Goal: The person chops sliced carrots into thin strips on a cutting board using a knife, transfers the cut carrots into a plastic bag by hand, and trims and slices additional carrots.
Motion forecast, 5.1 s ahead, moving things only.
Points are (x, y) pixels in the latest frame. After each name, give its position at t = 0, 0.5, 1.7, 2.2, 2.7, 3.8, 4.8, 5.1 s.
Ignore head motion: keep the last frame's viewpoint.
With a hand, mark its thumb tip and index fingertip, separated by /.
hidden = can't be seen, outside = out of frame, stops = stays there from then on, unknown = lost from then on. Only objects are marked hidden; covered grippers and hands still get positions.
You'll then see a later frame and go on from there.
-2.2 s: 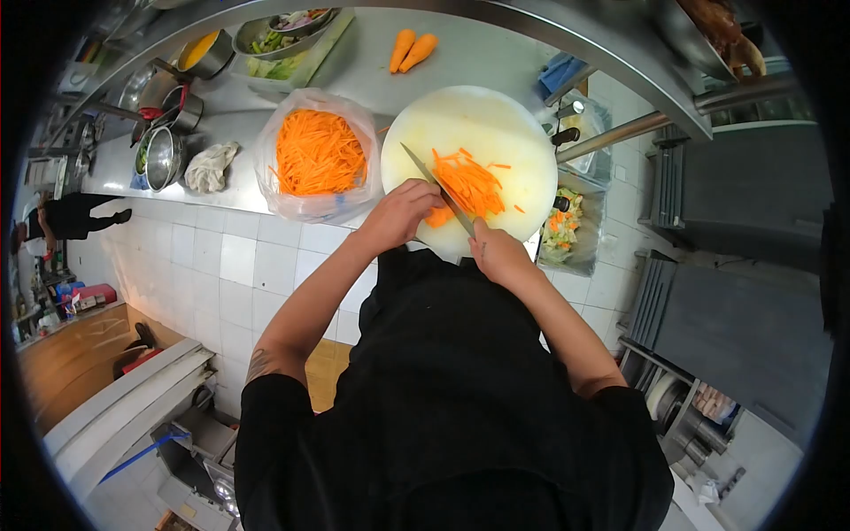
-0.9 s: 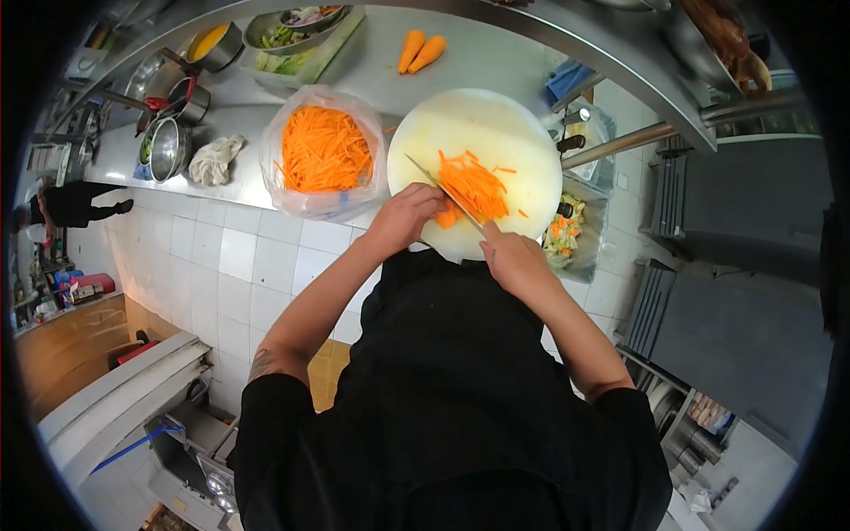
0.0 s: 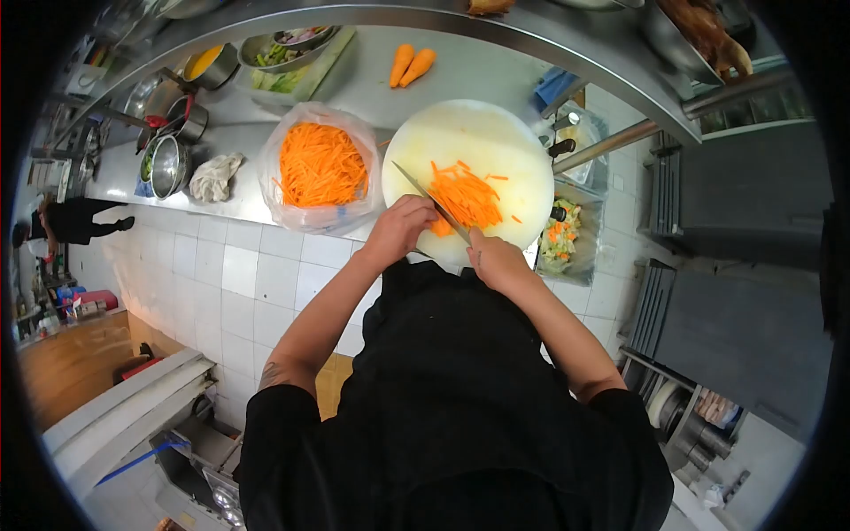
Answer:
red-handled chef's knife: (441, 211) (442, 218) (438, 219) (436, 221) (432, 222) (428, 220) (587, 251) (569, 239)
left hand: (425, 226)/(433, 219) (424, 226)/(431, 220) (422, 226)/(425, 224) (419, 228)/(422, 225) (417, 229)/(417, 227) (413, 230)/(415, 228) (474, 234)/(490, 192) (470, 222)/(479, 204)
right hand: (470, 249)/(478, 245) (474, 256)/(482, 250) (468, 259)/(477, 250) (467, 261)/(478, 251) (464, 259)/(473, 250) (454, 254)/(464, 243) (605, 315)/(608, 287) (589, 298)/(592, 272)

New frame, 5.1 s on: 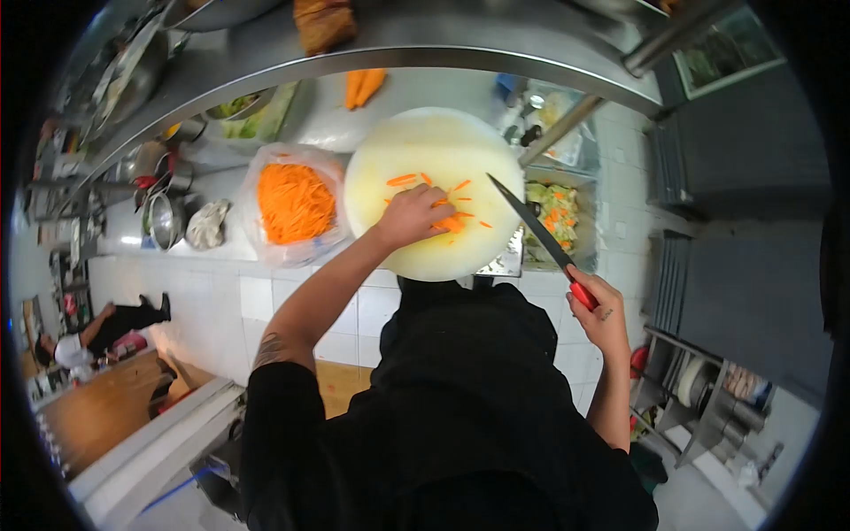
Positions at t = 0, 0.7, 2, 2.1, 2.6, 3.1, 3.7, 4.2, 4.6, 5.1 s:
red-handled chef's knife: (542, 238) (524, 215) (479, 257) (465, 253) (319, 232) (315, 202) (417, 190) (489, 256) (476, 257) (447, 227)
bunch of cut carrot pieces: (430, 210) (425, 217) (448, 219) (454, 217) (296, 191) (285, 191) hidden hidden hidden hidden
left hand: (441, 234)/(446, 214) (283, 167)/(278, 164) (456, 227)/(456, 189) (470, 226)/(455, 180) (300, 156)/(302, 142) (293, 175)/(266, 153) (271, 187)/(237, 188) (423, 213)/(429, 192) (433, 208)/(435, 195) (282, 183)/(280, 173)
right hand: (572, 298)/(571, 270) (556, 275)/(555, 248) (474, 295)/(471, 298) (454, 288)/(454, 291) (319, 251)/(327, 238) (323, 222)/(335, 225) (447, 228)/(443, 223) (511, 280)/(512, 294) (492, 280)/(496, 293) (466, 253)/(473, 261)

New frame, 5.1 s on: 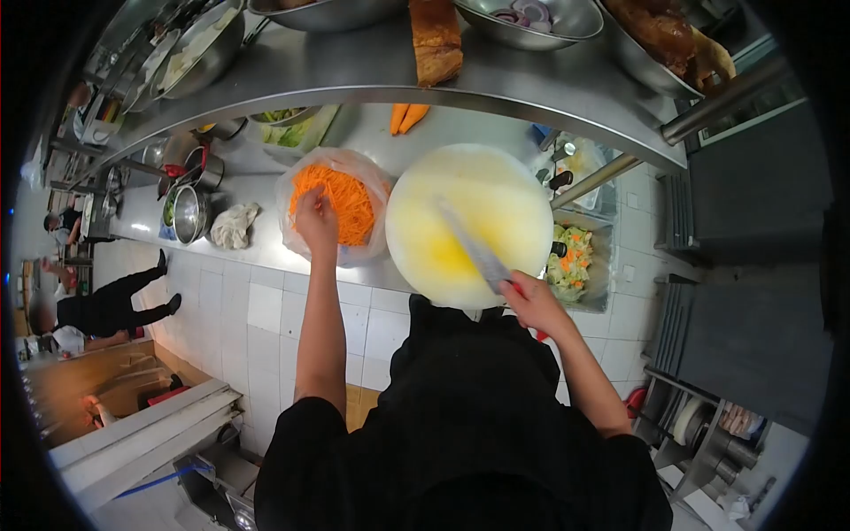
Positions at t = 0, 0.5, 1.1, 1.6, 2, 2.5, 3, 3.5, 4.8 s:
red-handled chef's knife: (483, 259) (551, 309) (524, 267) (527, 262) (529, 261) (537, 265) (527, 288) (524, 289) (516, 308)
thick peeled carrot: (414, 115) (407, 128) (398, 143) (431, 219) (441, 236) (440, 226) (430, 213) (439, 210) (443, 198)
left hand: (323, 196)/(322, 186) (425, 117)/(416, 108) (400, 156)/(391, 151) (407, 204)/(447, 195) (429, 223)/(458, 222) (432, 227)/(449, 216) (423, 223)/(432, 191) (440, 228)/(434, 188) (476, 233)/(435, 170)
right hand: (500, 284)/(504, 292) (557, 348)/(561, 364) (542, 303)/(552, 314) (543, 297)/(553, 302) (542, 296)/(553, 302) (562, 315)/(570, 327) (572, 340)/(588, 350) (568, 337)/(585, 347) (558, 348)/(563, 374)

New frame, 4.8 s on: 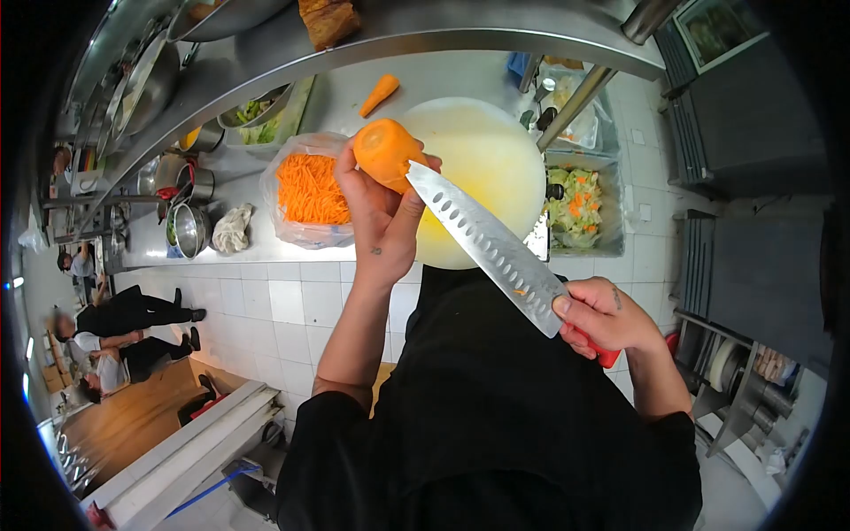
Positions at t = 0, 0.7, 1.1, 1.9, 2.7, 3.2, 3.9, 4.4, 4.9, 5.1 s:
red-handled chef's knife: (501, 260) (512, 255) (527, 254) (638, 295) (555, 237) (564, 243) (534, 220) (536, 208) (542, 208) (536, 208)
thick peeled carrot: (390, 155) (408, 141) (420, 142) (511, 155) (482, 190) (443, 189) (429, 200) (435, 170) (435, 177) (449, 191)
left hand: (431, 184)/(376, 129) (452, 155)/(376, 113) (461, 144)/(401, 126) (519, 168)/(508, 120) (485, 186)/(485, 155) (453, 196)/(444, 156) (405, 227)/(391, 177) (434, 196)/(439, 157) (435, 192)/(432, 166) (445, 206)/(449, 177)
right hand: (554, 300)/(565, 329) (557, 297)/(570, 332) (565, 295)/(583, 333) (647, 295)/(633, 314) (596, 285)/(608, 295) (583, 276)/(590, 286) (559, 267)/(560, 247) (560, 252)/(559, 235) (573, 250)/(570, 232) (568, 249)/(564, 227)

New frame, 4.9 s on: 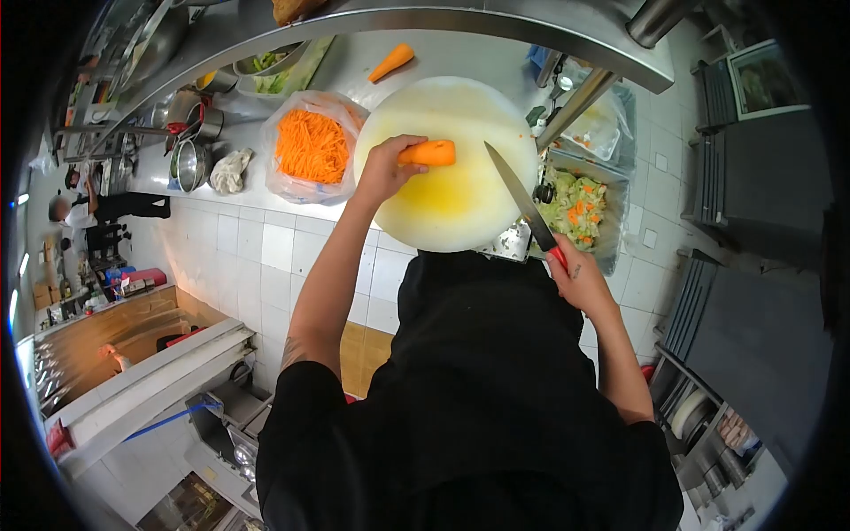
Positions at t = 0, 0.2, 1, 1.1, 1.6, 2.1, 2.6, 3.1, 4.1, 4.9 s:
red-handled chef's knife: (527, 208) (518, 207) (481, 194) (481, 196) (484, 198) (473, 190) (458, 177) (462, 185) (468, 196) (443, 169)
thick peeled carrot: (424, 154) (434, 171) (432, 175) stops
left hand: (421, 170)/(423, 142) (428, 185)/(436, 157) (446, 194)/(451, 182) (445, 195)/(451, 183) (448, 193)/(453, 185) (446, 195)/(453, 186) (443, 194)/(453, 187) (444, 192)/(452, 184) (438, 191)/(442, 183) (438, 193)/(442, 186)
right hand: (549, 259)/(551, 239) (542, 256)/(544, 233) (513, 240)/(518, 233) (518, 245)/(523, 237) (517, 244)/(523, 238) (506, 236)/(511, 228) (493, 226)/(499, 219) (495, 228)/(500, 218) (500, 249)/(510, 240) (470, 214)/(481, 208)

